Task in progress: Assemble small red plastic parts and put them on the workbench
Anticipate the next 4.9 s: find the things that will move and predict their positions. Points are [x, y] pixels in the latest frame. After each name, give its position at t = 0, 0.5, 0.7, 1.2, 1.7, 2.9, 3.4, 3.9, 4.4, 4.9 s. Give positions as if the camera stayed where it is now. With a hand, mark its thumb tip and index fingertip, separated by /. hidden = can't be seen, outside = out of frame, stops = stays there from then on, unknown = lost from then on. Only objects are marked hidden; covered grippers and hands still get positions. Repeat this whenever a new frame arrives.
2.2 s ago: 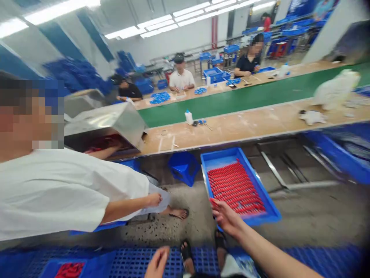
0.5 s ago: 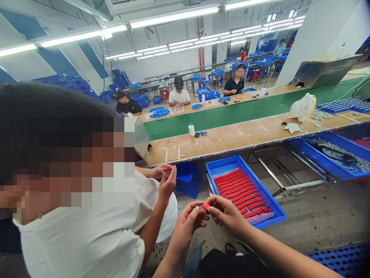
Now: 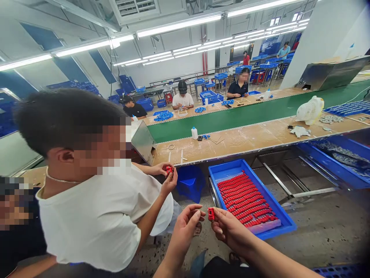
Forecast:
small red plastic part: [211, 214] [206, 217] [207, 218] [216, 224] [231, 226] [212, 230] [216, 227] [224, 220] [220, 221] [209, 217]
red plastic housing: [169, 169] [169, 169] [169, 169] [187, 187] [199, 181] [219, 255] [219, 247] [236, 250] [241, 231] [224, 227]
left hand: [200, 211]/[202, 208] [202, 219]/[204, 213] [191, 207]/[192, 204] [180, 183]/[181, 178] [186, 180]/[183, 178] [201, 225]/[207, 218] [214, 237]/[210, 216] [205, 229]/[216, 224] [199, 224]/[204, 212] [211, 231]/[203, 210]
right hand: [213, 210]/[209, 218] [208, 213]/[205, 220] [209, 215]/[206, 221] [220, 220]/[215, 226] [239, 224]/[227, 228] [216, 240]/[212, 226] [219, 236]/[215, 223] [228, 217]/[222, 216] [225, 220]/[217, 215] [212, 216]/[213, 220]

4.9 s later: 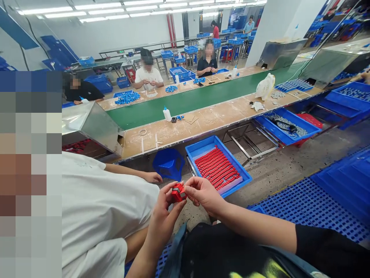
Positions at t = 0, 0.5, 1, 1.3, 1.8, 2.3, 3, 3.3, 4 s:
red plastic housing: [177, 193] [176, 192] [178, 193] [179, 194] [179, 197] [179, 191] [185, 204] [187, 207] [199, 180]
left hand: [185, 200]/[177, 185] [182, 198]/[173, 184] [183, 202]/[175, 186] [185, 204]/[177, 187] [185, 205]/[176, 190] [181, 192]/[179, 179] [175, 201]/[193, 195] [177, 211]/[197, 210] [181, 179]/[203, 178]
right hand: [184, 188]/[187, 191] [181, 197]/[179, 188] [183, 199]/[182, 192] [183, 199]/[183, 196] [182, 201]/[181, 199] [189, 199]/[180, 190] [189, 213]/[181, 194] [192, 215]/[179, 198] [206, 182]/[192, 178]

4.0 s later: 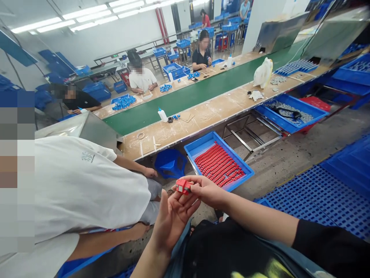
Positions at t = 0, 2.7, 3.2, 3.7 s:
red plastic housing: [183, 186] [207, 170] [166, 173] [142, 173]
left hand: [165, 187]/[189, 183] [212, 166]/[208, 173] [174, 171]/[167, 178] [146, 170]/[142, 177]

